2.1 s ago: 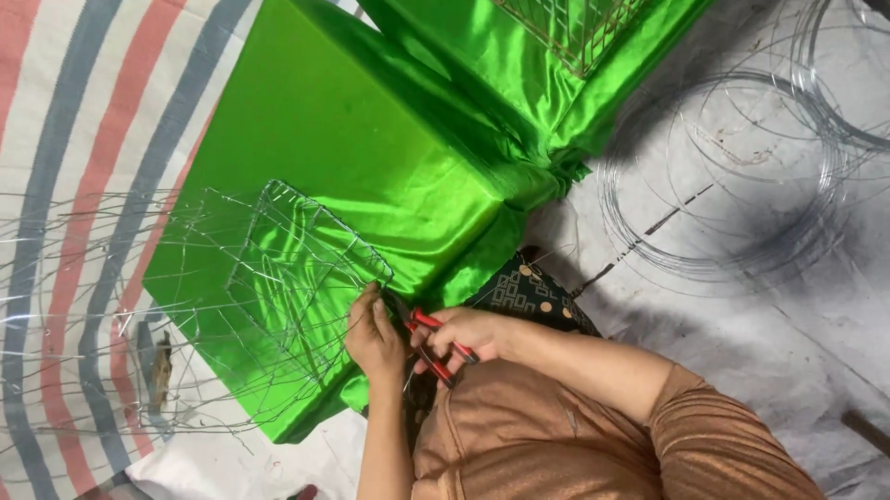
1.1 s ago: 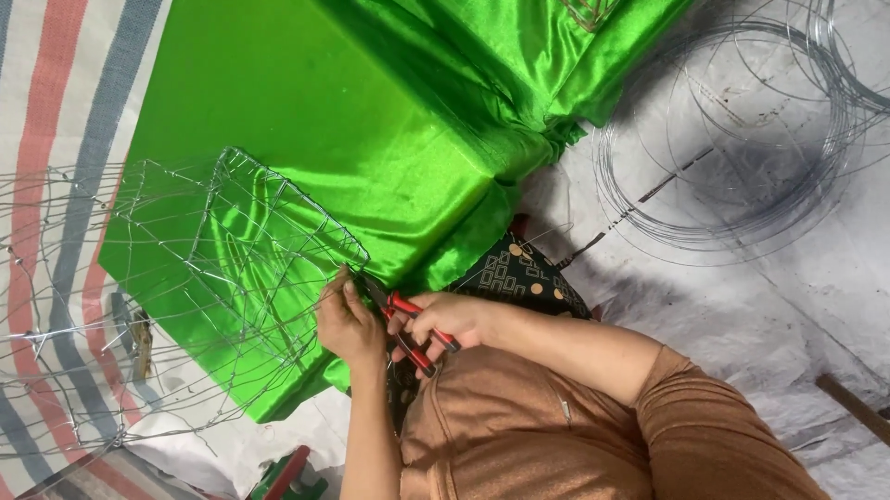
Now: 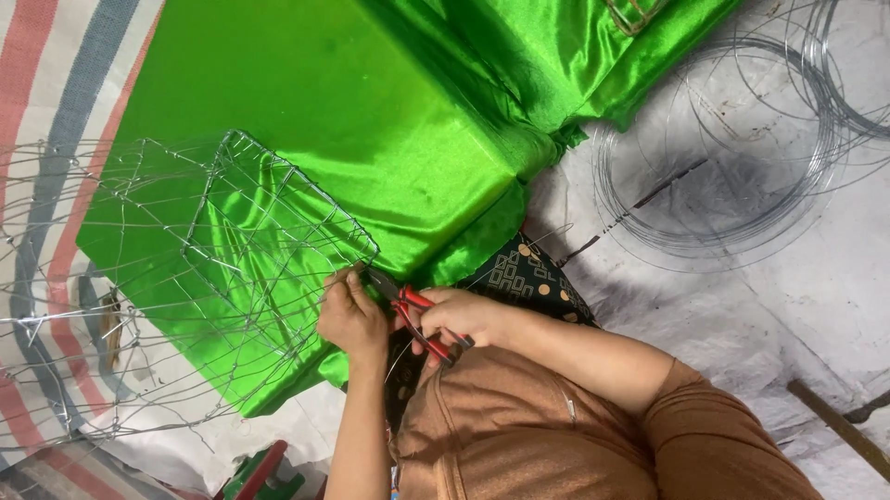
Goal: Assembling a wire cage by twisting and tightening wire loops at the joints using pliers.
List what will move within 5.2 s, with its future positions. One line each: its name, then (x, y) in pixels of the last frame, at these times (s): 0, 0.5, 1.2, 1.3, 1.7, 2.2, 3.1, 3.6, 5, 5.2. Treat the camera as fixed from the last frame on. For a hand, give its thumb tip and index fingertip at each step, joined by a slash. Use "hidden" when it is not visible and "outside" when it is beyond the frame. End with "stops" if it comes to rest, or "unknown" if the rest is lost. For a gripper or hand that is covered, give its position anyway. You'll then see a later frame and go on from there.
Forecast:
red-handled pliers: (407, 304) (394, 189) (403, 173) stops
unfinished silver wire cage: (167, 278) (150, 280) (160, 223) (156, 229) (164, 215) (160, 225) (159, 234) (162, 227) (110, 239) (99, 250)
long silver wire strand: hidden hidden (264, 190) (265, 188) (312, 319) (245, 122) (363, 303) (374, 294) (339, 268) (382, 272)
left hand: (350, 273)/(353, 273) (364, 270)/(365, 280) (376, 282)/(361, 262) (378, 300)/(361, 282) (381, 279)/(383, 274) (385, 300)/(398, 289) (383, 313)/(395, 306) (378, 295)/(361, 298) (338, 293)/(325, 266) (330, 285)/(320, 274)
right hand: (419, 335)/(409, 326) (422, 216)/(432, 204) (337, 294)/(329, 296) (337, 293)/(327, 293) (327, 329)/(306, 321) (186, 393)/(165, 373) (295, 311)/(296, 308) (347, 268)/(349, 267) (355, 268)/(375, 264) (392, 287)/(417, 289)

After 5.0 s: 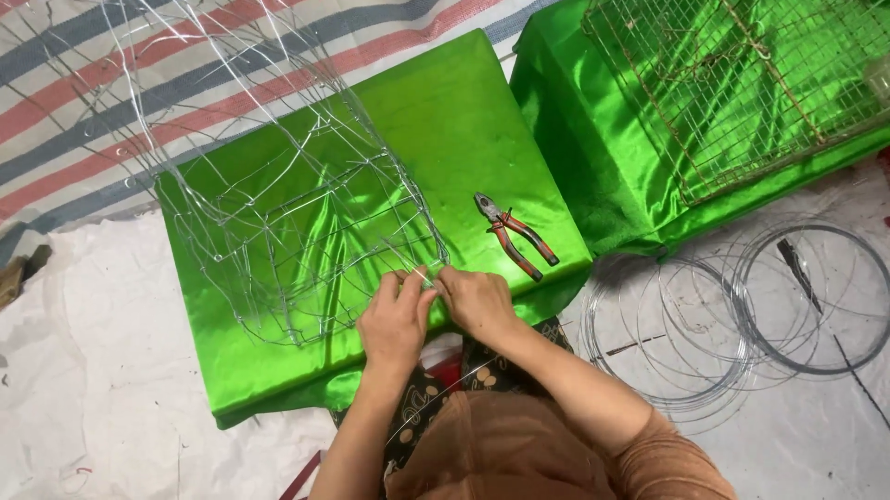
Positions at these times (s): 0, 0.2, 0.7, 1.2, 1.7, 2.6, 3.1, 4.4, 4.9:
long silver wire strand: (428, 278) (450, 299) (454, 300) (425, 303) (421, 290) (417, 306) (416, 306) (416, 285) (428, 301)
left hand: (436, 290)/(423, 270) (432, 282)/(419, 273) (424, 274)/(414, 278) (421, 276)/(422, 276) (425, 281)/(423, 279) (408, 278)/(388, 267) (406, 273)/(375, 252) (413, 272)/(412, 274) (423, 277)/(422, 270)
right hand: (435, 285)/(447, 291) (456, 314)/(471, 325) (464, 312)/(478, 310) (428, 241)/(417, 218) (445, 265)/(427, 244) (429, 269)/(399, 257) (423, 265)/(389, 253) (417, 287)/(414, 277) (425, 324)/(426, 335)

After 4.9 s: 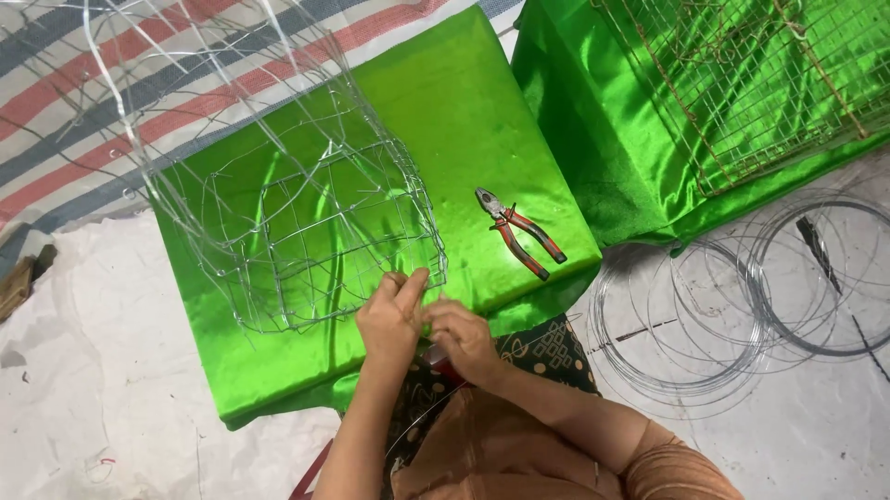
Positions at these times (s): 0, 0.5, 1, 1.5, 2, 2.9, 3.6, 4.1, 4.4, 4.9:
red-handled pliers: (513, 226) (513, 226) (513, 226) (513, 226) (513, 226) (507, 226) (488, 296) (457, 310) (457, 310) (463, 303)
unfinished silver wire cage: (278, 174) (279, 164) (294, 156) (298, 156) (286, 155) (279, 165) (301, 183) (302, 188) stops
long silver wire strand: (431, 306) (426, 322) (339, 214) (394, 262) (357, 249) hidden hidden hidden hidden hidden
left hand: (425, 280)/(424, 273) (415, 279)/(422, 268) (410, 286)/(414, 284) (417, 293)/(414, 270) (416, 279)/(403, 273) (416, 262)/(416, 265) (414, 250)/(413, 255) (416, 253)/(417, 265) stops
right hand: (428, 330)/(430, 340) (434, 354)/(416, 362) (362, 233)/(341, 238) (395, 283)/(397, 288) (376, 277)/(388, 276) (504, 256)/(518, 244) (486, 348)/(489, 326) (470, 363)/(439, 329) (473, 357)/(441, 329) (477, 345)/(455, 324)

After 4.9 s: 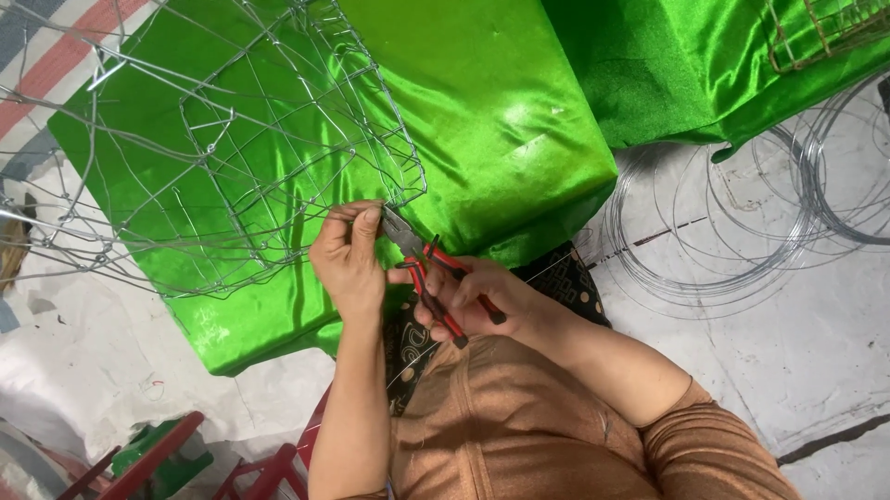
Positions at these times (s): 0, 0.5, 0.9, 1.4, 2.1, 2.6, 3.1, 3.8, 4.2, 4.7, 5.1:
red-handled pliers: (432, 267) (423, 271) (503, 153) (505, 161) stops
unfinished silver wire cage: (192, 132) (178, 137) (175, 125) (200, 94) (180, 88) (162, 97) (123, 104) (114, 70) (108, 68) (85, 82) (83, 76)
long silver wire strand: hidden hidden hidden (366, 190) (379, 158) (374, 162) (350, 163) (327, 193) (321, 201) (309, 210) (312, 212)
left hand: (372, 206)/(376, 218) (370, 204)/(373, 224) (372, 208)/(372, 231) (387, 199)/(389, 211) (386, 204)/(387, 218) (376, 217)/(365, 209) (362, 234)/(295, 201) (305, 194)/(310, 193) (291, 186)/(312, 195) (277, 198)/(298, 203) (269, 194)/(287, 202)
right hand: (457, 312)/(427, 289) (447, 315)/(422, 298) (506, 196)/(524, 184) (381, 214)/(369, 193) (391, 176)/(377, 143) (378, 177)/(373, 151) (391, 196)/(345, 148) (370, 202)/(330, 180) (365, 199)/(339, 179) (344, 211)/(340, 204) (340, 219)/(342, 207)

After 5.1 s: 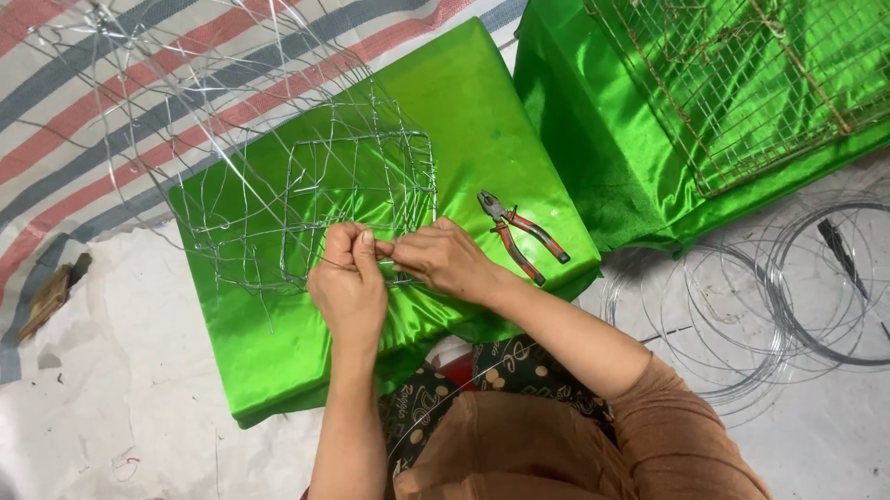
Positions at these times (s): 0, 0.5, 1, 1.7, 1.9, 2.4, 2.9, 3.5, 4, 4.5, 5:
unfinished silver wire cage: (271, 156) (285, 158) (292, 157) (299, 164) (297, 163) (298, 161) stops
long silver wire strand: (378, 256) (390, 254) (391, 256) (409, 182) (407, 186) (403, 204) (359, 201) (403, 271) (379, 314) (396, 266) (418, 269)
left hand: (362, 233)/(370, 241) (391, 296)/(384, 268) (401, 275)/(411, 277) (399, 279)/(419, 276) (398, 280)/(417, 287) (412, 281)/(424, 277) (419, 302)/(433, 303) (425, 302)/(434, 297) (425, 289)/(422, 287) (432, 292)/(419, 284) (422, 289)/(405, 279)
right hand: (392, 267)/(393, 261) (402, 271)/(390, 236) (378, 284)/(376, 282) (386, 267)/(398, 271) (389, 264)/(402, 272) (416, 226)/(404, 197) (356, 262)/(361, 244) (386, 271)/(386, 262) (359, 315)/(359, 305) (364, 243)/(374, 245) (425, 272)/(424, 269)

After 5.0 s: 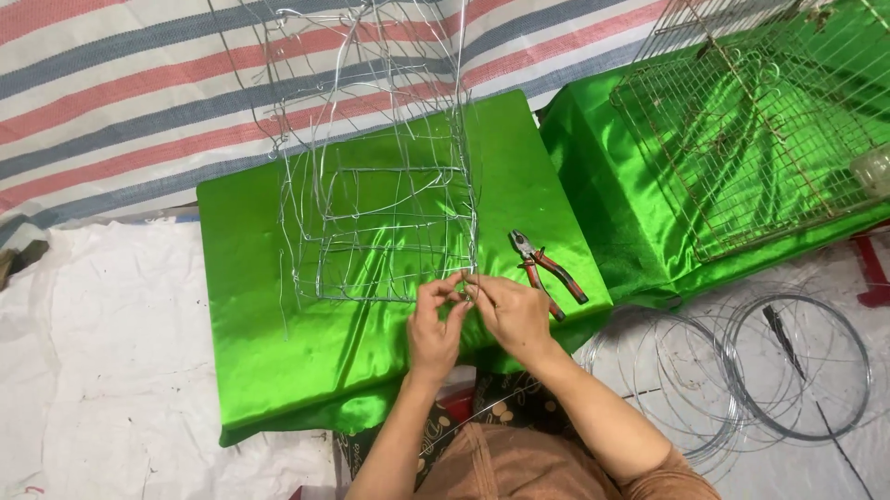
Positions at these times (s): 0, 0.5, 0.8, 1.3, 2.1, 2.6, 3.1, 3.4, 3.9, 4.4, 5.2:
unfinished silver wire cage: (373, 167) (370, 168) (372, 164) (370, 165) (367, 171) (367, 177) (363, 183) (360, 184) (360, 189) stops
long silver wire strand: (466, 285) (462, 288) (467, 325) (468, 340) (474, 372) (481, 384) (479, 357) (482, 378) (483, 393) (505, 394) (509, 377)
left hand: (469, 303)/(455, 291) (466, 301)/(468, 298) (468, 298)/(452, 284) (450, 281)/(441, 259) (447, 286)/(432, 250) (441, 280)/(430, 250) (442, 277)/(437, 262) (439, 272)/(443, 264) (443, 270)/(449, 263) (447, 264)/(450, 260) (442, 271)/(422, 269)
right hand: (471, 289)/(468, 286) (463, 302)/(474, 310) (479, 350)/(488, 364) (496, 371)/(502, 381) (517, 436)/(544, 432) (509, 434)/(515, 431) (434, 288)/(431, 277) (437, 288)/(438, 281) (444, 284)/(444, 291) (446, 279)/(446, 291) (441, 281)/(440, 286)

